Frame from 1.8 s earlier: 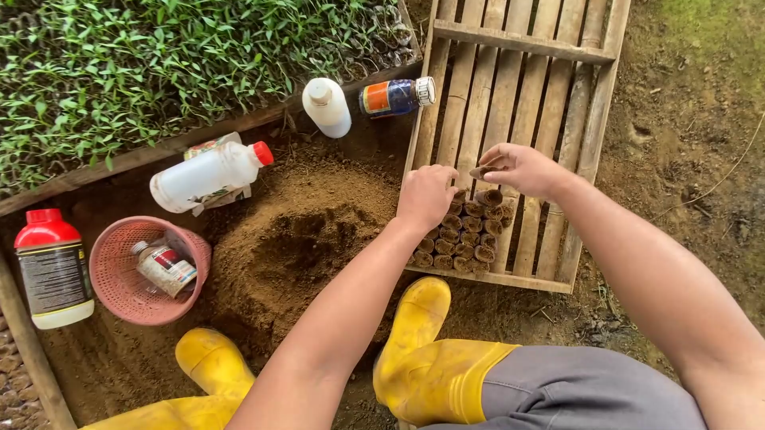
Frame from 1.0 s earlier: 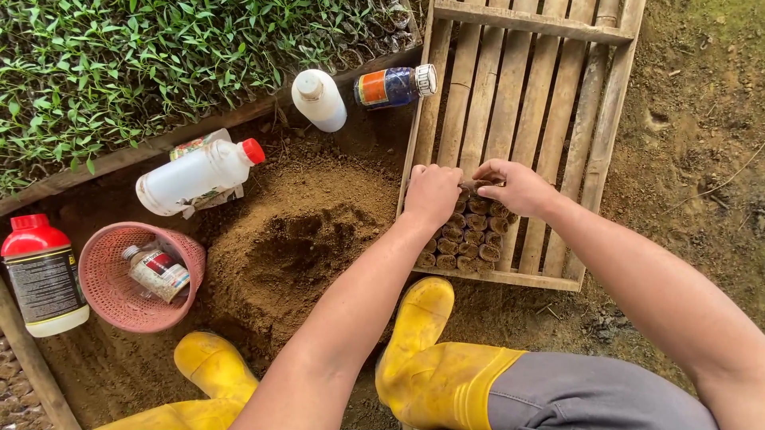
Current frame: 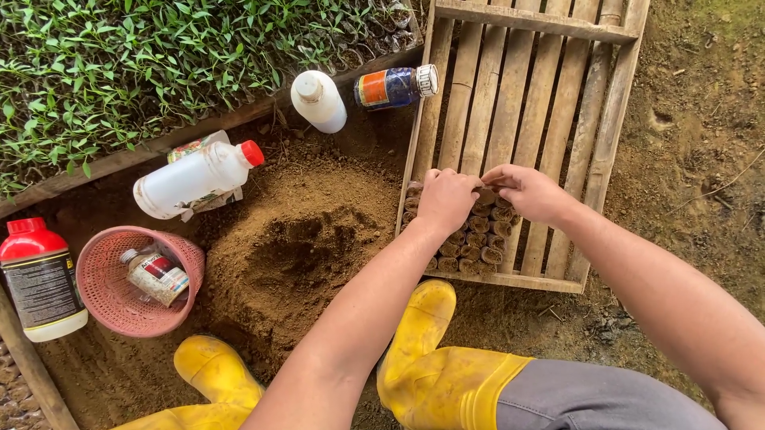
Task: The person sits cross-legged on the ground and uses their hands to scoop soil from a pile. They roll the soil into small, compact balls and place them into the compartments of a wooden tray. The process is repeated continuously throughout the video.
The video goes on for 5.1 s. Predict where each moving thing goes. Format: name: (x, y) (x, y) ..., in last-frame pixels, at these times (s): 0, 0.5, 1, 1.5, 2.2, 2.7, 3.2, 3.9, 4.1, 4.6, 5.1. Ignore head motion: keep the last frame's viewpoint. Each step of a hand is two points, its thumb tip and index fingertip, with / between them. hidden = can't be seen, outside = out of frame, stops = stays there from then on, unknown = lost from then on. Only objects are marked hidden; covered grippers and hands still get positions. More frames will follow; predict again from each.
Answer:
small clear plastic seedling bag: hidden hidden hidden hidden hidden hidden hidden (141, 311) (131, 330) (139, 328) (178, 311)
left hand: (476, 195)/(477, 187) (479, 193)/(481, 181) (470, 214)/(478, 193) (443, 254)/(451, 229) (361, 278)/(381, 265) (118, 299)/(140, 289) (171, 272)/(166, 273) (146, 315)/(145, 315) (132, 334)/(128, 336) (124, 331)/(121, 334) (175, 317)/(172, 320)
right hand: (506, 193)/(483, 179) (513, 175)/(509, 170) (514, 170)/(517, 194) (513, 182)/(522, 200) (405, 247)/(393, 242) (217, 297)/(202, 267) (211, 298)/(209, 295) (184, 338)/(184, 331) (169, 357)/(169, 345) (164, 370)/(164, 355) (177, 328)/(189, 310)

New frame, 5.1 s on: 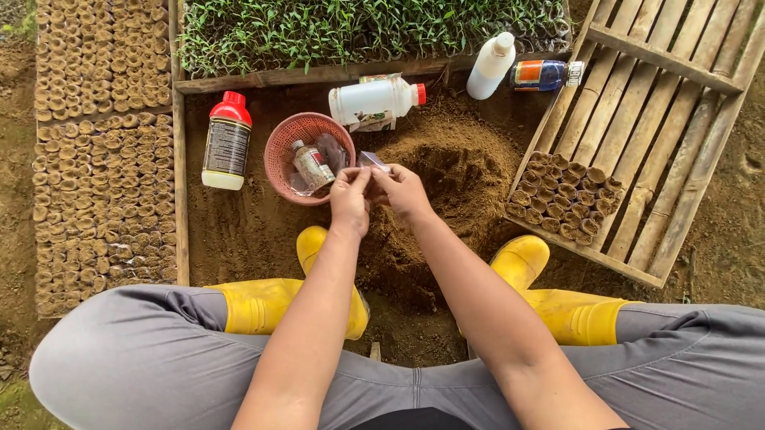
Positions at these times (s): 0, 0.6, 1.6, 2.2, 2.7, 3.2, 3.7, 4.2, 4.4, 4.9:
small clear plastic seedling bag: (372, 162) (381, 179) (389, 181) (392, 182) (388, 181) (396, 193) stops
left hand: (369, 165)/(363, 169) (378, 171)/(376, 171) (387, 185)/(388, 175) (393, 186)/(390, 181) (384, 183)/(382, 184) (381, 203)/(394, 199) (384, 205)/(397, 199) stops
right hand: (371, 171)/(373, 169) (381, 186)/(379, 177) (390, 188)/(389, 184) (393, 190)/(389, 188) (382, 224)/(392, 197) (409, 205)/(411, 200) (417, 190)/(413, 195) (423, 187)/(422, 195) (423, 187)/(418, 188) (409, 222)/(403, 198)

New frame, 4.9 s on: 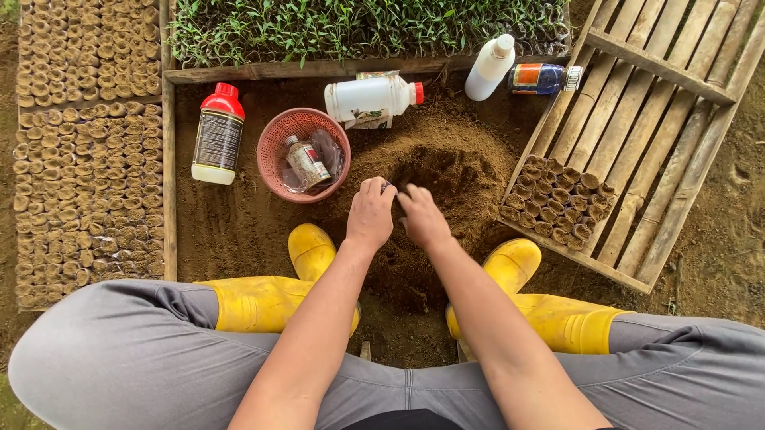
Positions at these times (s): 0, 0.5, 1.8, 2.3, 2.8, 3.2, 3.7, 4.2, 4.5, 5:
left hand: (381, 206)/(392, 198) (386, 216)/(396, 203) (390, 216)/(398, 204) (392, 216)/(403, 207) (390, 212)/(397, 204) (390, 216)/(401, 205) (412, 209)/(417, 208) (360, 170)/(401, 177) (365, 167)/(404, 181) (372, 167)/(408, 182)
right hand: (404, 221)/(399, 196) (419, 196)/(409, 189) (422, 199)/(403, 191) (414, 184)/(396, 181) (406, 226)/(401, 213) (406, 187)/(400, 181) (417, 195)/(408, 189) (387, 194)/(386, 189) (394, 196)/(396, 190) (396, 198)/(404, 188)

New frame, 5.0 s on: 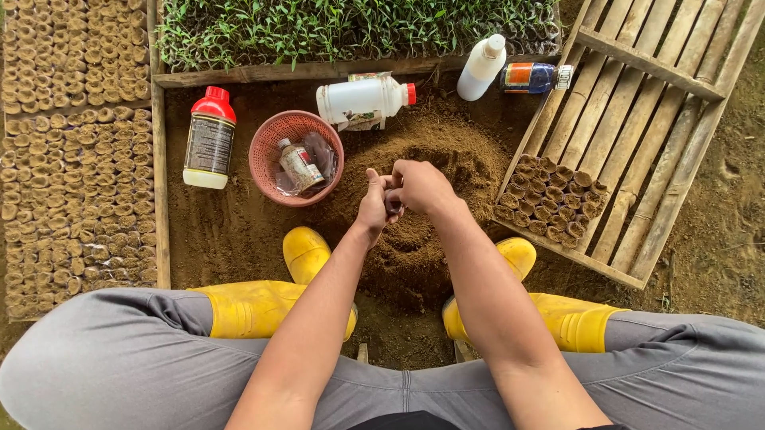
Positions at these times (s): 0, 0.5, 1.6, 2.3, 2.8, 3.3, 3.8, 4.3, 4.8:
small clear plastic seedling bag: (393, 199) (392, 200) (386, 204) (376, 180) (415, 133) (421, 150) (419, 136) (422, 136) (424, 171)
left hand: (366, 169)/(402, 184) (368, 170)/(401, 186) (394, 186)/(390, 172) (341, 134)/(385, 150) (383, 98)/(432, 117) (403, 108)/(444, 133) (402, 80)/(454, 109) (438, 126)/(450, 122) (447, 195)/(443, 182)
right hand: (390, 200)/(397, 190) (390, 209)/(397, 193) (396, 234)/(392, 229) (419, 182)/(414, 177) (433, 126)/(420, 118) (433, 145)/(418, 146) (437, 129)/(417, 127) (431, 139)/(439, 143) (432, 157)/(431, 155)

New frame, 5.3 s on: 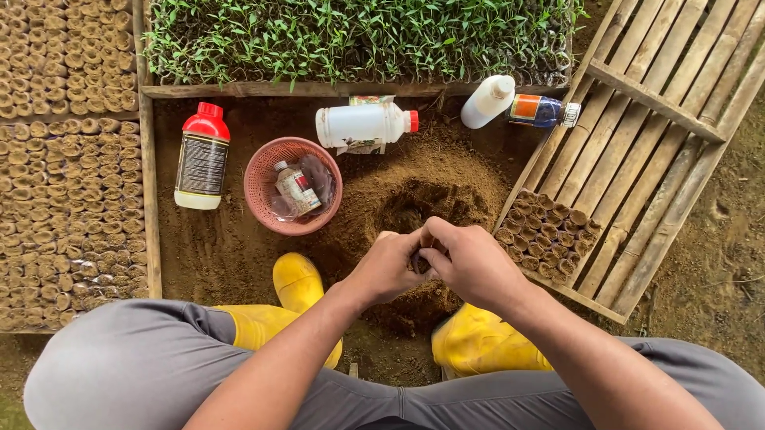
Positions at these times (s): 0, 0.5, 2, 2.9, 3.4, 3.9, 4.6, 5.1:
small clear plastic seedling bag: (420, 259) (408, 240) (410, 255) (411, 258) stops
left hand: (435, 273)/(428, 260) (435, 249)/(433, 234) (422, 261)/(437, 254) (434, 268)/(444, 253) (438, 274)/(441, 265) (436, 276)/(436, 272) (430, 270)/(438, 263) (432, 267)/(438, 260)
right hand: (426, 255)/(425, 250) (429, 252)/(423, 252) (425, 266)/(411, 258) (438, 246)/(421, 241) (445, 257)/(411, 259) (446, 251)/(434, 267) (445, 251)/(429, 255) (420, 254)/(423, 240)

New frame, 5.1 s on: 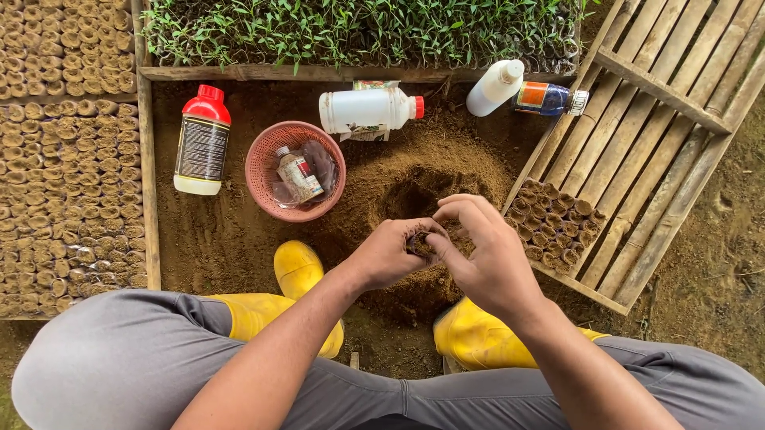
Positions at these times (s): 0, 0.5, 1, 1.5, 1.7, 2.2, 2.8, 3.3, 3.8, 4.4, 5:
small clear plastic seedling bag: (420, 244) (423, 245) (417, 222) (413, 226) (412, 223) (415, 244) (425, 244) (425, 247) (426, 243) (424, 240) (421, 236)
left hand: (441, 249)/(448, 242) (448, 259)/(453, 236) (432, 231)/(436, 211) (424, 235)/(431, 213) (422, 234)/(430, 211) (426, 254)/(440, 238) (436, 260)/(448, 239) (440, 260)/(451, 241) (440, 261)/(447, 237) (445, 259)/(450, 238) (435, 247)/(440, 230)
right hand: (431, 235)/(434, 221) (429, 243)/(433, 212) (430, 247)/(429, 241) (413, 275)/(410, 271) (415, 266)/(412, 257) (435, 255)/(422, 237) (421, 246)/(430, 218) (419, 253)/(423, 225) (425, 244)/(430, 223) (423, 242)/(428, 212) (429, 236)/(431, 211)

